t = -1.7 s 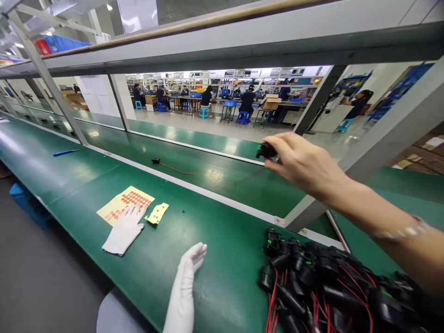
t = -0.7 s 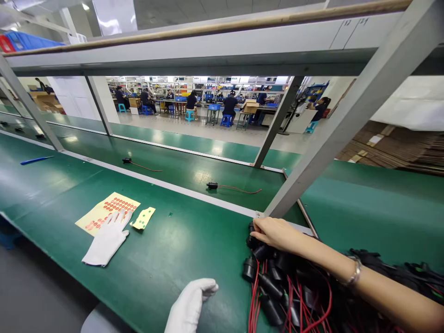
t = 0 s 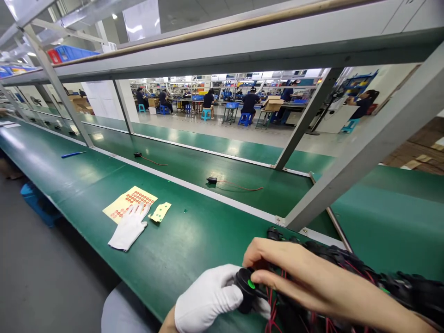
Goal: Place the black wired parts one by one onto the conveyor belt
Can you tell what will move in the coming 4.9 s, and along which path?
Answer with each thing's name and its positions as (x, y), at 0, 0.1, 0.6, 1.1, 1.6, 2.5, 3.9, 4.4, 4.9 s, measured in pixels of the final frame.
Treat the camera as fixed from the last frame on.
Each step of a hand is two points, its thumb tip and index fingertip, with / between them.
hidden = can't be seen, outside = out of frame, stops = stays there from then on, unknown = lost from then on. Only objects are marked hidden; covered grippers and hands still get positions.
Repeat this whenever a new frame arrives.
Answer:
black wired pump part: (246, 288) (242, 286) (243, 284) (250, 293) (240, 278) (242, 288) (231, 274) (277, 144) (237, 188)
left hand: (249, 285)/(267, 288) (244, 287)/(257, 283) (250, 285)/(253, 275) (242, 278)/(267, 300) (222, 262)/(258, 287) (241, 290)/(239, 266) (215, 267)/(244, 293) (189, 251)/(205, 246) unknown
right hand: (254, 271)/(250, 274) (251, 283)/(246, 271) (250, 304)/(240, 276) (252, 312)/(256, 286) (252, 284)/(241, 276) (246, 301)/(235, 266) (234, 259)/(225, 260) (265, 152)/(262, 143) (233, 187)/(232, 182)

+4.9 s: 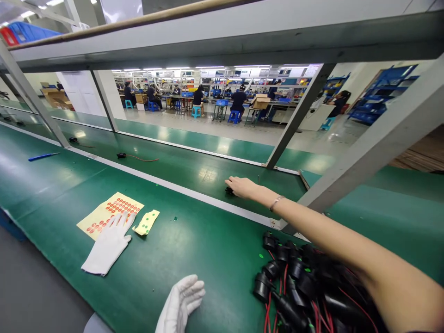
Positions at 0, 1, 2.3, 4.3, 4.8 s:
black wired pump part: (230, 191) (158, 195) stops
black wired pump part: hidden outside outside (225, 176) (218, 182)
right hand: (225, 191)/(225, 186) outside/(255, 332) outside/(240, 317) (225, 184)/(224, 178) (246, 224)/(246, 219)

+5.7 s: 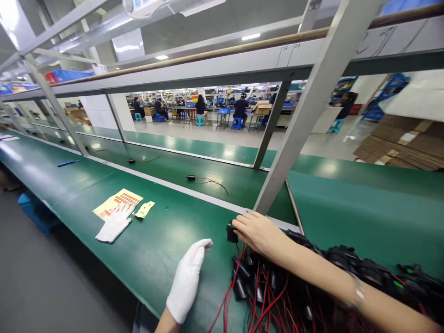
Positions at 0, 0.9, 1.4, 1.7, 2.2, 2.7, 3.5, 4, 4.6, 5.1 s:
black wired pump part: (233, 232) (245, 283) (253, 280) (249, 275) (252, 271) (253, 278) (242, 266) (226, 160) (205, 173) (197, 183)
left hand: (202, 248)/(211, 244) (243, 308)/(237, 285) (245, 289)/(257, 310) (238, 271)/(277, 300) (238, 279)/(271, 305) (253, 297)/(245, 267) (221, 270)/(264, 299) (198, 239)/(193, 228) (197, 241)/(193, 234) (206, 257)/(209, 248)
right hand: (235, 234)/(237, 234) (261, 296)/(246, 288) (255, 313)/(258, 287) (264, 294)/(250, 283) (259, 297)/(249, 279) (261, 309)/(245, 272) (263, 276)/(246, 270) (232, 172)/(229, 164) (208, 182)/(208, 182) (234, 271)/(237, 280)

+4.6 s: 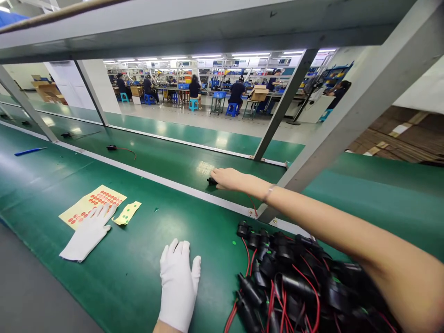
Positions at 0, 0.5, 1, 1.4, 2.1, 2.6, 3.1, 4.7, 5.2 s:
black wired pump part: (212, 180) (57, 169) stops
black wired pump part: (250, 290) (245, 302) outside outside outside outside outside (212, 167) (206, 189)
left hand: (193, 254)/(188, 244) (207, 286)/(209, 268) outside outside (238, 324)/outside outside outside (195, 283)/(190, 266) (199, 282)/(193, 265)
right hand: (207, 180)/(207, 180) (244, 303)/(247, 315) outside outside outside outside outside (222, 142)/(218, 147) (223, 206)/(224, 203)

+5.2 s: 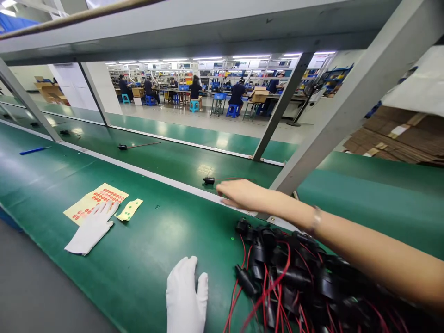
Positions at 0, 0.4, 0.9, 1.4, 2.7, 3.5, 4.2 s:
black wired pump part: hidden (253, 236) (236, 236) outside (258, 329) outside outside
left hand: (199, 274)/(193, 259) (205, 279)/(202, 264) (202, 282)/(205, 269) outside/(263, 324) (238, 299)/outside outside/(258, 329) outside/(245, 315)
right hand: (222, 202)/(223, 199) (258, 241)/(258, 241) (230, 240)/(229, 231) (267, 328)/(248, 314) outside/(263, 325) outside outside/(252, 308)

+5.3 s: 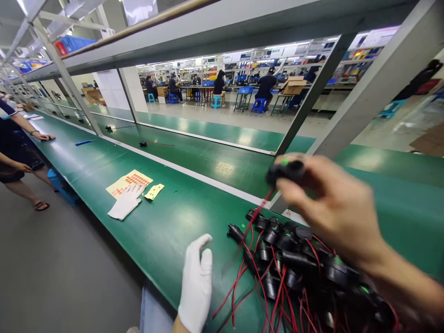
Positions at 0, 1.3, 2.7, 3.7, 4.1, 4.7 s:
black wired pump part: (286, 173) (169, 160) stops
black wired pump part: hidden (236, 270) (249, 288) (246, 287) (249, 284) (242, 276)
left hand: (206, 250)/(208, 240) (232, 267)/(252, 268) (232, 269)/(279, 322) (250, 289)/(247, 270) (240, 288)/(232, 258) (231, 273)/(249, 285)
right hand: (276, 179)/(273, 166) (241, 282)/(220, 269) (248, 305)/(251, 281) (262, 302)/(246, 257) (253, 293)/(243, 266) (256, 258)/(247, 271)

